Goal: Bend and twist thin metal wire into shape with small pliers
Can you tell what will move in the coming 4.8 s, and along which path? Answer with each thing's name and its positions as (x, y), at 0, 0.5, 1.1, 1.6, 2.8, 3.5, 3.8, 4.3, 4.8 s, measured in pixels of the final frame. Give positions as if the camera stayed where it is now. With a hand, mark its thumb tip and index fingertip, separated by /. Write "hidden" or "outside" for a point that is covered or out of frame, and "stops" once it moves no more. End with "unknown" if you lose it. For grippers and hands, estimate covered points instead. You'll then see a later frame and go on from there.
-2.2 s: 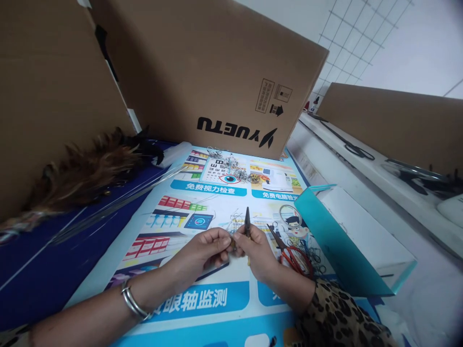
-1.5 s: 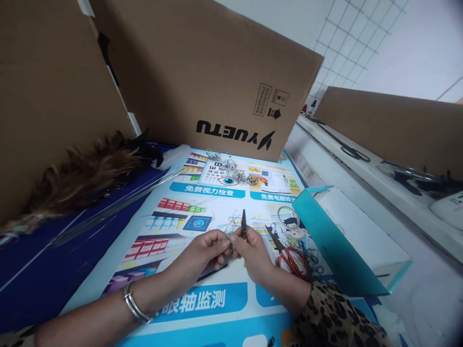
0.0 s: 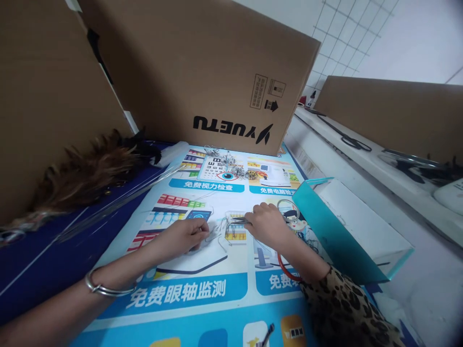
yellow-handled pliers: (244, 221) (256, 219) (239, 211) (235, 222) (240, 217) (239, 220) (232, 225) stops
thin metal wire piece: (219, 227) (209, 211) (207, 210) hidden (222, 224) (221, 227) (219, 229) (219, 234) (221, 232)
left hand: (210, 233)/(209, 238) (191, 210)/(189, 211) (201, 204)/(199, 201) unknown
right hand: (248, 222)/(253, 220) (261, 220)/(263, 219) (235, 216)/(240, 215) (230, 225)/(230, 220) (233, 222)/(233, 224) (230, 228)/(231, 229) (225, 235)/(228, 237) stops

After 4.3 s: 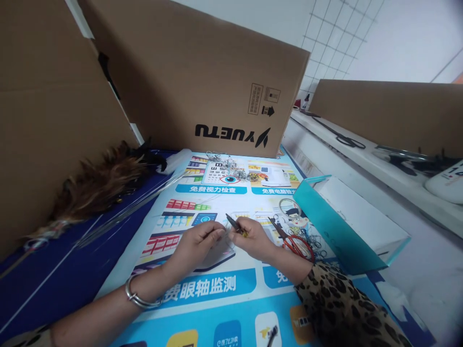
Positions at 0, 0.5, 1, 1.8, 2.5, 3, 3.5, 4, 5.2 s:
yellow-handled pliers: (238, 227) (238, 226) (237, 224) (246, 209) (253, 219) (254, 224) (255, 218) (254, 213) (248, 215)
thin metal wire piece: (227, 231) (229, 230) (226, 230) (208, 208) (212, 215) (214, 215) (214, 215) (214, 216) (218, 215)
left hand: (223, 232)/(226, 235) (224, 234)/(230, 229) (220, 230)/(225, 233) (201, 209)/(204, 210) (203, 210)/(203, 217) (204, 210)/(205, 216) stops
right hand: (232, 234)/(236, 237) (231, 232)/(235, 236) (232, 230)/(235, 233) (246, 219)/(243, 215) (251, 228)/(257, 218) (256, 233)/(259, 225) (257, 225)/(260, 219) (254, 221)/(256, 211) (246, 223)/(255, 218)

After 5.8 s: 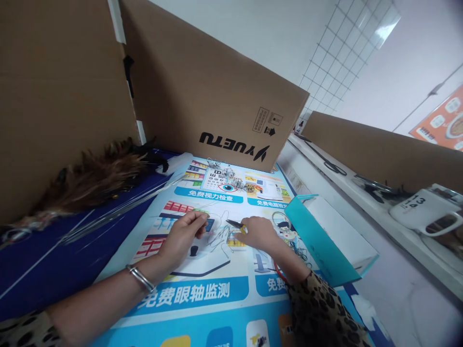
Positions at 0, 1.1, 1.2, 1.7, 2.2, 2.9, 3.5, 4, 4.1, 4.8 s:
thin metal wire piece: (217, 221) (217, 222) (217, 221) (217, 221) (217, 220) (215, 222) (220, 228) (222, 229) (222, 229) (220, 225)
left hand: (207, 215)/(208, 222) (209, 217)/(210, 222) (209, 217)/(210, 222) (209, 217)/(209, 223) (210, 215)/(211, 221) (211, 215)/(210, 224) (216, 222)/(212, 234) (212, 217)/(219, 223) (212, 217)/(219, 223) (209, 213)/(215, 219)
right hand: (237, 234)/(244, 228) (238, 230)/(243, 222) (238, 230)/(243, 222) (238, 231)/(241, 224) (234, 228)/(237, 216) (230, 236)/(231, 226) (232, 239)/(229, 231) (236, 229)/(235, 223) stops

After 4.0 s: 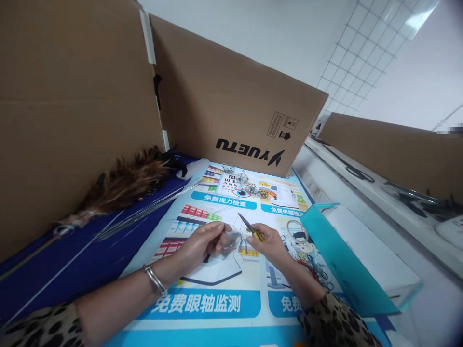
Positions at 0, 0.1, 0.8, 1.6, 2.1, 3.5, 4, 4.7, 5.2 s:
yellow-handled pliers: (252, 229) (253, 230) (251, 234) (244, 235) (252, 232) (256, 239) (253, 243) (252, 246) (250, 247)
left hand: (224, 225)/(231, 231) (224, 224)/(231, 231) (221, 221)/(227, 227) (240, 245)/(241, 246) (240, 251)/(245, 246) (231, 236)/(234, 241) (233, 237)/(232, 242) (233, 238)/(232, 245) (233, 241)/(232, 247)
right hand: (248, 239)/(248, 232) (249, 239)/(249, 232) (247, 242)/(247, 234) (240, 245)/(239, 238) (247, 239)/(246, 234) (255, 246)/(253, 238) (254, 251)/(251, 242) stops

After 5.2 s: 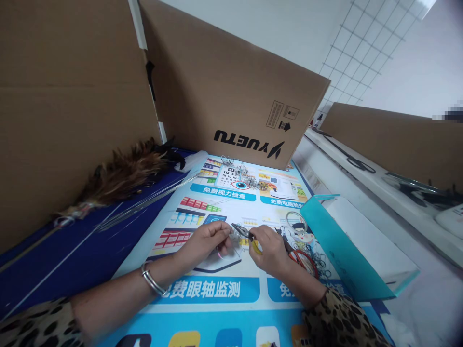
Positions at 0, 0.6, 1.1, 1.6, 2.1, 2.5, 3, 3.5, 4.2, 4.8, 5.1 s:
left hand: (232, 231)/(231, 236) (230, 229)/(234, 228) (231, 230)/(234, 232) (232, 230)/(233, 236) (230, 229)/(235, 229) (229, 227)/(235, 227) (230, 228)/(236, 229) (231, 229)/(236, 232) (232, 230)/(236, 232) (232, 230)/(236, 232) (232, 229)/(237, 227)

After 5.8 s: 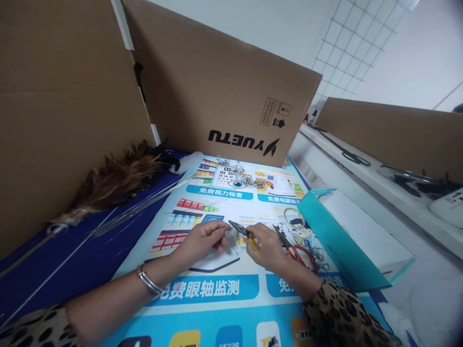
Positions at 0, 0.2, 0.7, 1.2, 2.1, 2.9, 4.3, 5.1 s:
left hand: (229, 230)/(232, 230) (228, 232)/(233, 230) (229, 229)/(232, 230) (228, 231)/(233, 234) (228, 231)/(233, 230) (227, 232)/(230, 235) (229, 236)/(228, 244) (227, 235)/(227, 240)

